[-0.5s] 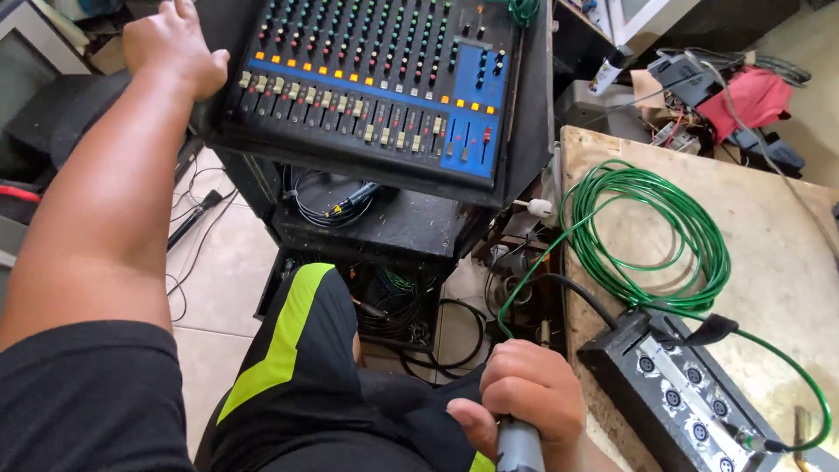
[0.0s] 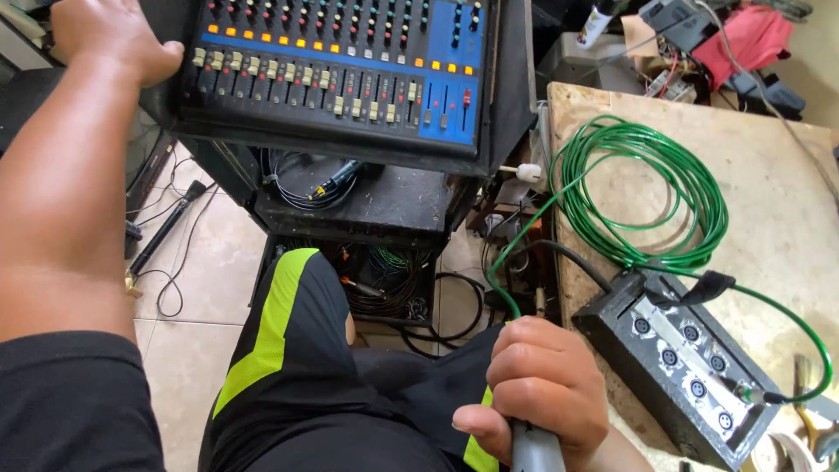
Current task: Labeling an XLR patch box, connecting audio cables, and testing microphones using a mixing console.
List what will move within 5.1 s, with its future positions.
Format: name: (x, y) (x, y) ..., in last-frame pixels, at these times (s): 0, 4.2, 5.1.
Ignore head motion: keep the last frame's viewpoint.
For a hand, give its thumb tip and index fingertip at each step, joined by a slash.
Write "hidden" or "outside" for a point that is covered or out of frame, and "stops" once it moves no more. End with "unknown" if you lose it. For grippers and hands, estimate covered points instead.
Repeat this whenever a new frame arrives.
grey microphone with silver mesh head: (535, 443) (538, 396) (521, 291)
left hand: (181, 42)/(123, 7) (207, 45)/(198, 63) (537, 316)/(526, 303)
right hand: (458, 419)/(500, 410) (469, 348)/(507, 340) (723, 393)/(757, 389)

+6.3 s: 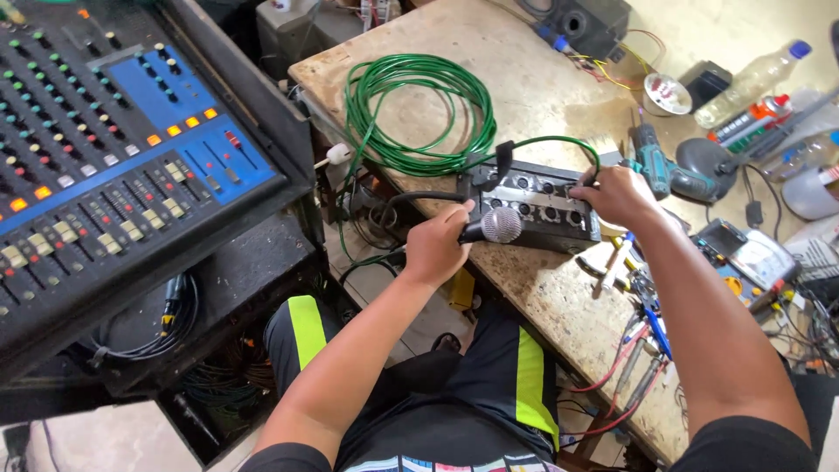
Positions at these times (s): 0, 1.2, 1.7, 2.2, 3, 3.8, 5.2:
coiled green audio cable: (419, 114) (423, 106) (419, 102) (421, 97) (421, 105) (416, 108) (405, 118)
grey microphone with silver mesh head: (480, 229) (444, 174) (571, 137) (625, 55) (514, 79) stops
left hand: (464, 226)/(463, 228) (445, 175)/(447, 153) (561, 151)/(542, 121) (436, 148)/(434, 140) (399, 165)/(400, 156) (396, 169)/(387, 131) (372, 171)/(374, 194)
right hand: (569, 197)/(576, 197) (425, 53)/(429, 31) (570, 130)/(550, 137) (632, 41)/(621, 33) (491, 82)/(466, 61) (419, 131)/(422, 106) (391, 184)/(381, 156)

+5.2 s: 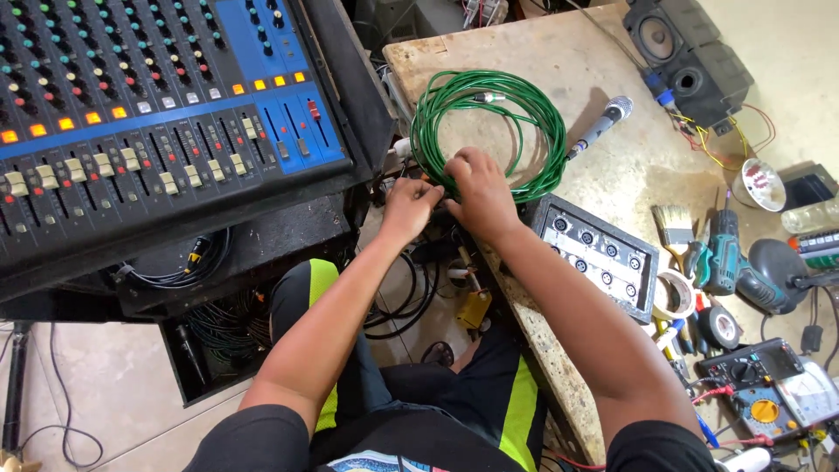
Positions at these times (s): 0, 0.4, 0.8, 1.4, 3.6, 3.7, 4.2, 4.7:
coiled brown audio cable: hidden hidden hidden hidden (293, 301) (293, 301) (301, 302) (282, 317)
grey microphone with orange-ringed connector: hidden hidden hidden hidden (294, 313) (294, 313) (301, 321) (288, 333)
left hand: (438, 182)/(433, 207) (432, 164)/(438, 175) (449, 172)/(436, 169) (459, 180)/(444, 171) (251, 370)/(248, 369) (266, 367)/(265, 360) (264, 312)/(245, 326) (282, 336)/(289, 338)
right hand: (451, 199)/(451, 169) (445, 190)/(448, 182) (456, 170)/(459, 173) (458, 174)/(450, 183) (620, 291)/(619, 280) (620, 297)/(617, 286) (534, 379)/(545, 366) (473, 363)/(481, 343)

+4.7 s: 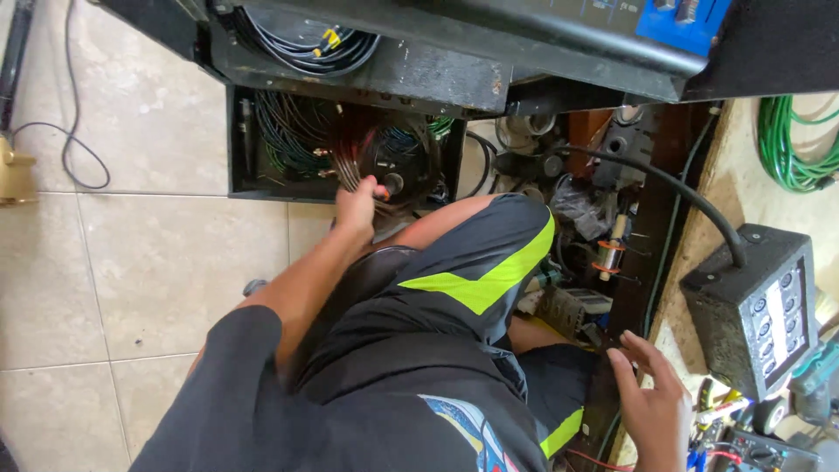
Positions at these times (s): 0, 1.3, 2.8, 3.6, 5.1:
black XLR patch box: (758, 309) (758, 309) (758, 309) (758, 309) (743, 382)
coiled brown audio cable: (384, 160) outside (771, 393) (762, 414) outside
grey microphone with orange-ringed connector: (383, 182) outside (781, 469) outside outside
left hand: (373, 180)/(376, 185) outside (811, 471)/(779, 417) outside outside
right hand: (615, 353)/(625, 335) outside/(809, 405) (586, 417)/(654, 348) (777, 414)/(660, 355) (721, 429)/(736, 410)

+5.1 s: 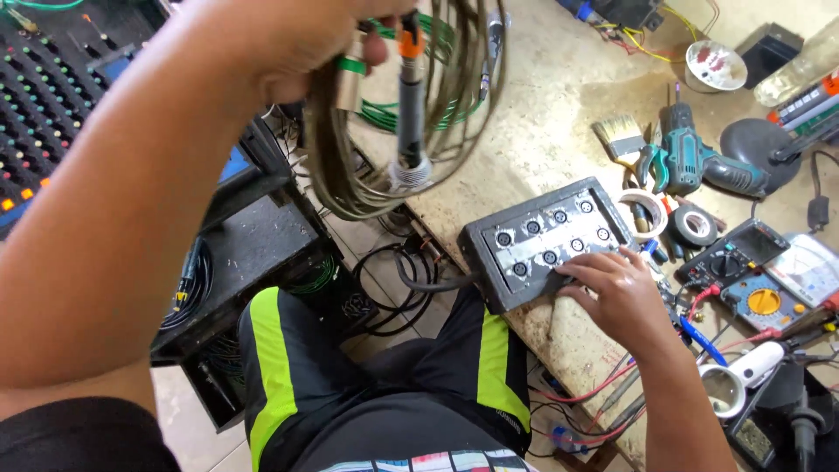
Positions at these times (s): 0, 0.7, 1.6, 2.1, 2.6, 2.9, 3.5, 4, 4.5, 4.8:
coiled brown audio cable: (404, 105) (500, 78) (454, 118) (449, 111) (451, 110) (445, 107) (438, 93) (444, 119) (426, 154) (415, 149)
grey microphone with orange-ringed connector: (410, 118) (496, 105) (437, 141) (431, 138) (429, 133) (419, 131) (437, 94) (459, 113) (421, 159) (425, 157)
left hand: outside/(398, 9) outside/(508, 18) (458, 116)/(459, 79) (444, 92)/(444, 63) (421, 78)/(435, 39) (400, 69)/(425, 38) (381, 43)/(395, 26) (388, 123)/(391, 116) (349, 186)/(342, 184) (355, 160)/(361, 160)
right hand: (558, 291)/(554, 268) (495, 101)/(498, 93) (475, 79)/(486, 69) (464, 81)/(466, 68) (441, 118)/(448, 94) (408, 146)/(419, 111) (435, 120)/(441, 104) (461, 139)/(459, 120) (422, 167)/(415, 151) (427, 166)/(420, 149)

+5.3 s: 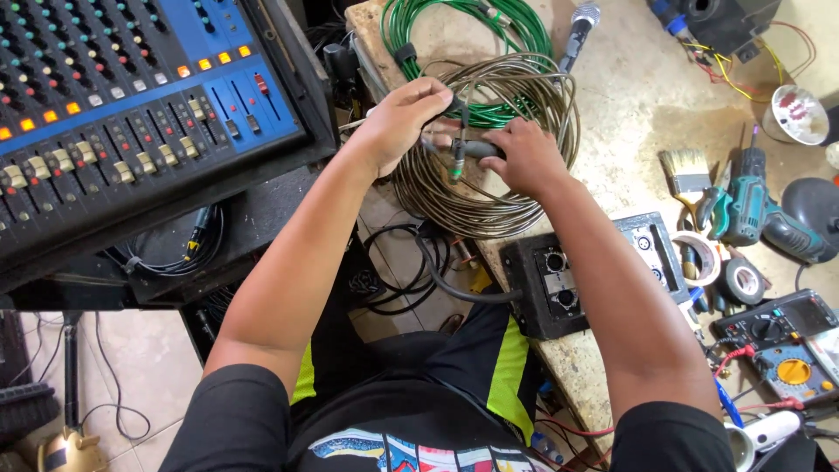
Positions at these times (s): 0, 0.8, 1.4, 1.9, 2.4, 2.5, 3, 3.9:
grey microphone with orange-ringed connector: (485, 149) (503, 153) stops
left hand: (452, 95)/(451, 111) (427, 145)/(393, 140) (448, 155)/(404, 114) (460, 187)/(453, 184) (464, 189)/(456, 188) (465, 188)/(457, 188) (447, 145)/(444, 141) (403, 150)/(410, 147)
right hand: (480, 160)/(485, 131) (698, 161)/(661, 175) (669, 223)/(636, 226) (567, 261)/(571, 246) (563, 268)/(568, 255) (561, 269)/(568, 256) (562, 273)/(566, 253) (400, 174)/(432, 147)

